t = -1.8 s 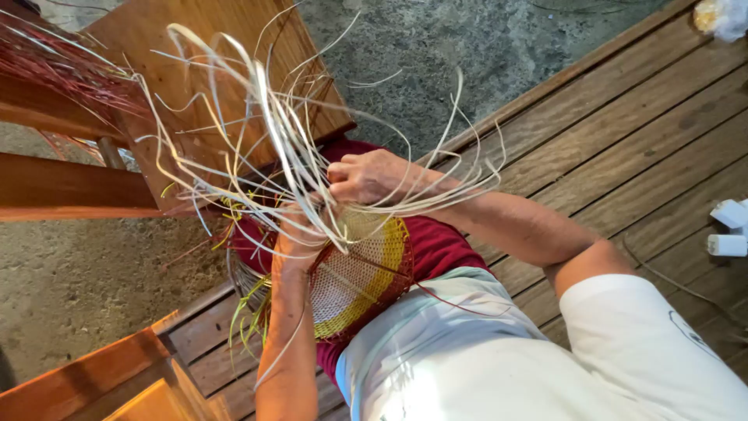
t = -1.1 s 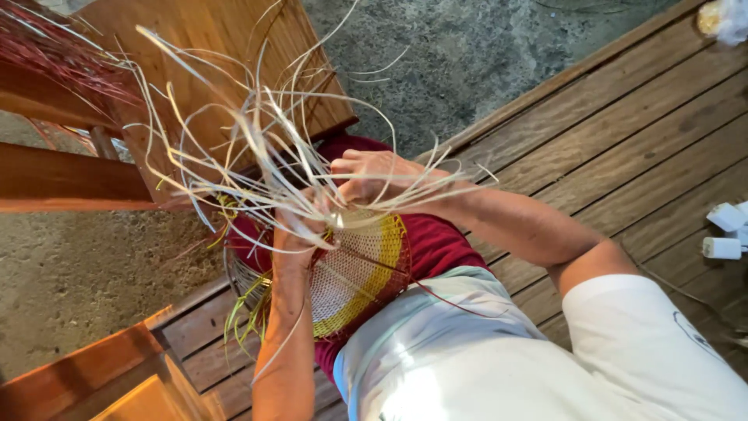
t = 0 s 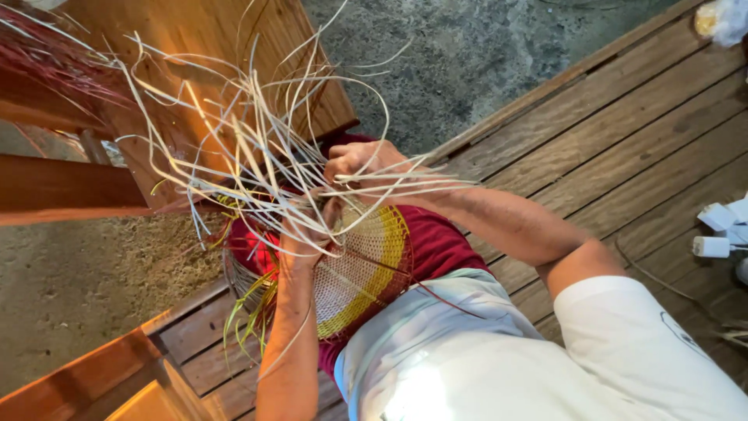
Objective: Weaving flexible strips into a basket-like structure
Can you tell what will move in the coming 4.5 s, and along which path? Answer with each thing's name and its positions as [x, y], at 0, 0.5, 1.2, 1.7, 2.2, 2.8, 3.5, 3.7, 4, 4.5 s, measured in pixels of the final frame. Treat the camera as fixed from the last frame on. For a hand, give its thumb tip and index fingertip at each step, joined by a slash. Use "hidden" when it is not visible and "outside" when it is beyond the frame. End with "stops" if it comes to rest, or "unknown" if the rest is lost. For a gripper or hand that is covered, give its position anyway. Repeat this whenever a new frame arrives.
partly woven basket with yellow and red bands and long loose strips: [356, 262] [344, 249] [345, 240] [344, 237] [345, 241] [338, 241] [339, 241] [338, 238] [339, 240] [341, 249]
left hand: [336, 207]/[334, 199] [326, 198]/[326, 191] [340, 199]/[338, 187] [333, 199]/[336, 188] [328, 201]/[333, 191] [321, 182]/[322, 189] [327, 192]/[322, 185] [327, 192]/[321, 187] [329, 190]/[320, 187] [332, 194]/[330, 191]
right hand: [332, 186]/[346, 184] [335, 180]/[337, 177] [317, 172]/[332, 171] [337, 170]/[333, 171] [329, 174]/[330, 168] [345, 189]/[344, 182] [319, 172]/[329, 168] [327, 144]/[333, 144] [317, 179]/[328, 169] [327, 190]/[332, 173]

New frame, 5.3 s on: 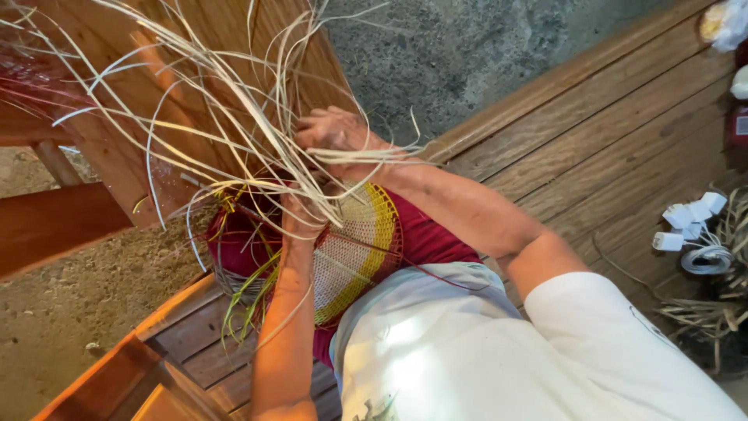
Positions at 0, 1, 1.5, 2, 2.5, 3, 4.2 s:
left hand: [337, 192]/[332, 190] [340, 185]/[335, 186] [338, 183]/[334, 183] [335, 179]/[333, 180] [334, 185]/[332, 178] [331, 180]/[332, 184] [328, 179]/[323, 174]
right hand: [302, 166]/[307, 154] [336, 166]/[329, 162] [323, 176]/[347, 168] [337, 165]/[344, 162] [323, 160]/[330, 153] [330, 164]/[331, 155] [332, 162]/[332, 159]

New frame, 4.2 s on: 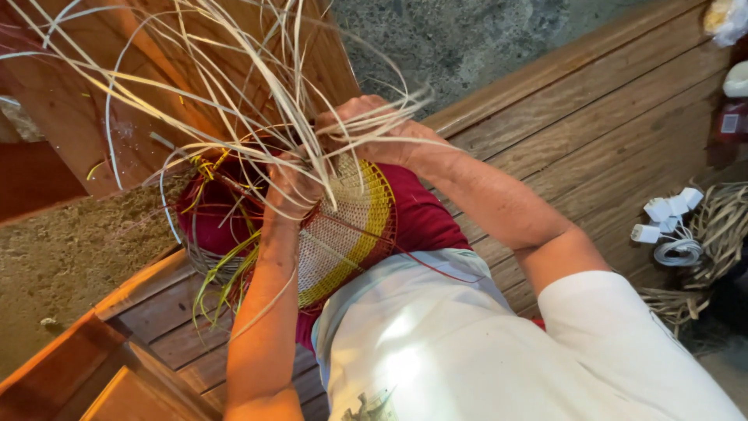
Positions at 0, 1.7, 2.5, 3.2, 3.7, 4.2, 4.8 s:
left hand: [320, 160]/[315, 155] [341, 156]/[329, 152] [325, 165]/[325, 153] [320, 161]/[322, 154] [324, 160]/[329, 152] [323, 151]/[319, 149] [316, 161]/[317, 160]
right hand: [327, 141]/[327, 138] [340, 143]/[337, 134] [344, 150]/[350, 153] [347, 167]/[347, 155] [332, 144]/[339, 135] [345, 170]/[343, 164] [344, 159]/[349, 151]

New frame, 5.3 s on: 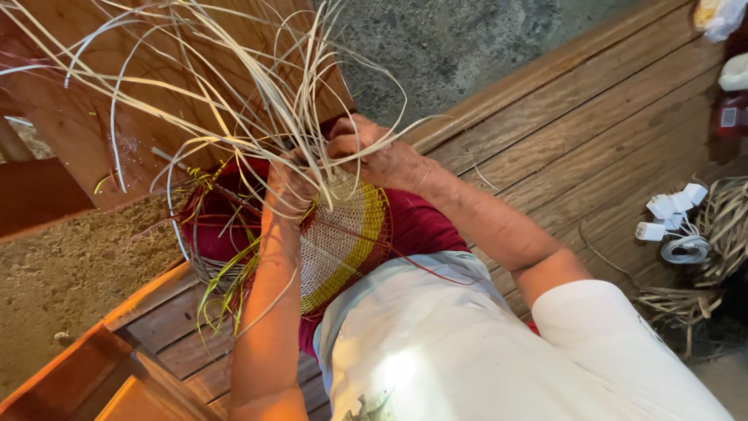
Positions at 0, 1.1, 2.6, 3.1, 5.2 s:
partly woven basket with yellow and red bands and long loose strips: [335, 234] [335, 233] [338, 232] [338, 231] [336, 251]
left hand: [325, 167]/[318, 163] [324, 153]/[319, 154] [317, 158]/[324, 153] [331, 155]/[330, 155] [243, 152]/[260, 141]
right hand: [335, 161]/[333, 156] [334, 152]/[330, 148] [343, 157]/[339, 155] [334, 145]/[316, 127] [381, 204]/[379, 191]

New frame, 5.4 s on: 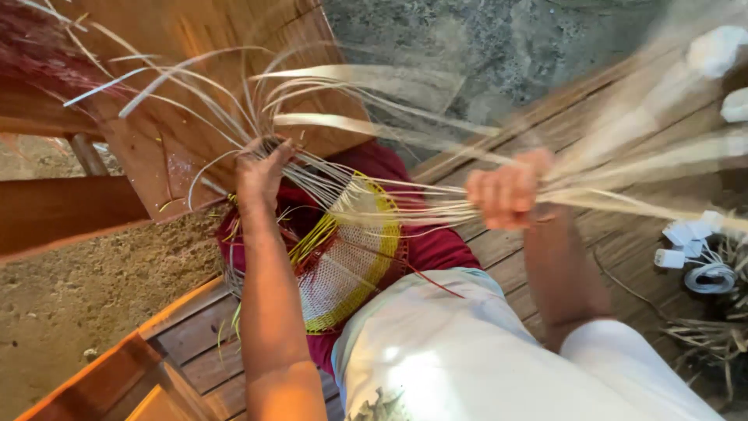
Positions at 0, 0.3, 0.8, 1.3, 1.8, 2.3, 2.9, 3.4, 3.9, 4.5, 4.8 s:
left hand: [298, 140]/[291, 140] [296, 138]/[289, 136] [302, 135]/[296, 131] [303, 132]/[298, 130] [243, 104]/[233, 97] [93, 130]/[111, 127] [338, 209]/[330, 198] [337, 207]/[331, 205] [338, 208]/[330, 202] [341, 206]/[317, 182] [333, 204]/[313, 185]
right hand: [522, 217]/[519, 210] [541, 211]/[577, 205] [373, 166]/[364, 165] [374, 175]/[367, 172] [365, 178]/[358, 176] [367, 174]/[361, 173] [369, 179]/[362, 176] [368, 173]/[366, 171] [358, 172]/[346, 159] [374, 142]/[368, 118] [523, 29]/[537, 16]

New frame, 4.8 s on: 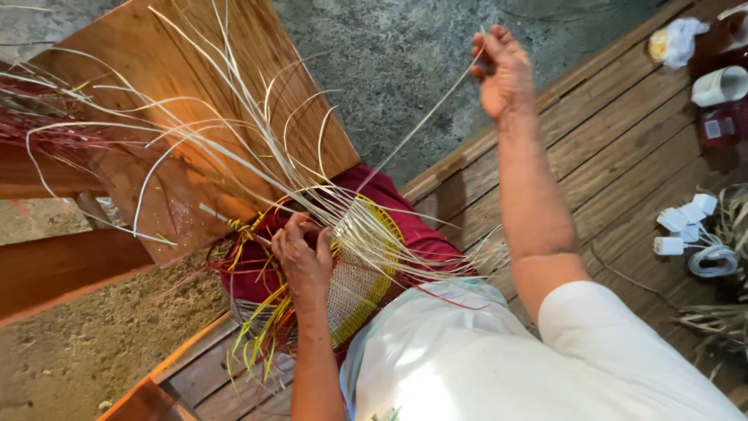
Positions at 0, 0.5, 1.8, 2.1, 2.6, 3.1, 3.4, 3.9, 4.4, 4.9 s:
partly woven basket with yellow and red bands and long loose strips: [352, 275] [354, 275] [344, 278] [342, 279] [340, 279] [336, 280] [338, 274] [339, 274] [336, 278] [335, 280]
left hand: [329, 231]/[307, 216] [328, 231]/[301, 217] [350, 199]/[345, 196] [342, 196]/[338, 196] [341, 185]/[304, 180] [376, 194]/[338, 189] [379, 194]/[355, 190] [378, 196]/[364, 187] [349, 183]/[344, 183] [351, 193]/[344, 190]
right hand: [477, 47]/[489, 34] [351, 187]/[356, 193] [335, 191]/[337, 195] [347, 190]/[351, 193] [353, 179]/[350, 177] [426, 107]/[420, 109] [440, 94]/[436, 91] [479, 59]/[498, 45] [322, 247]/[302, 247] [360, 187]/[365, 193]

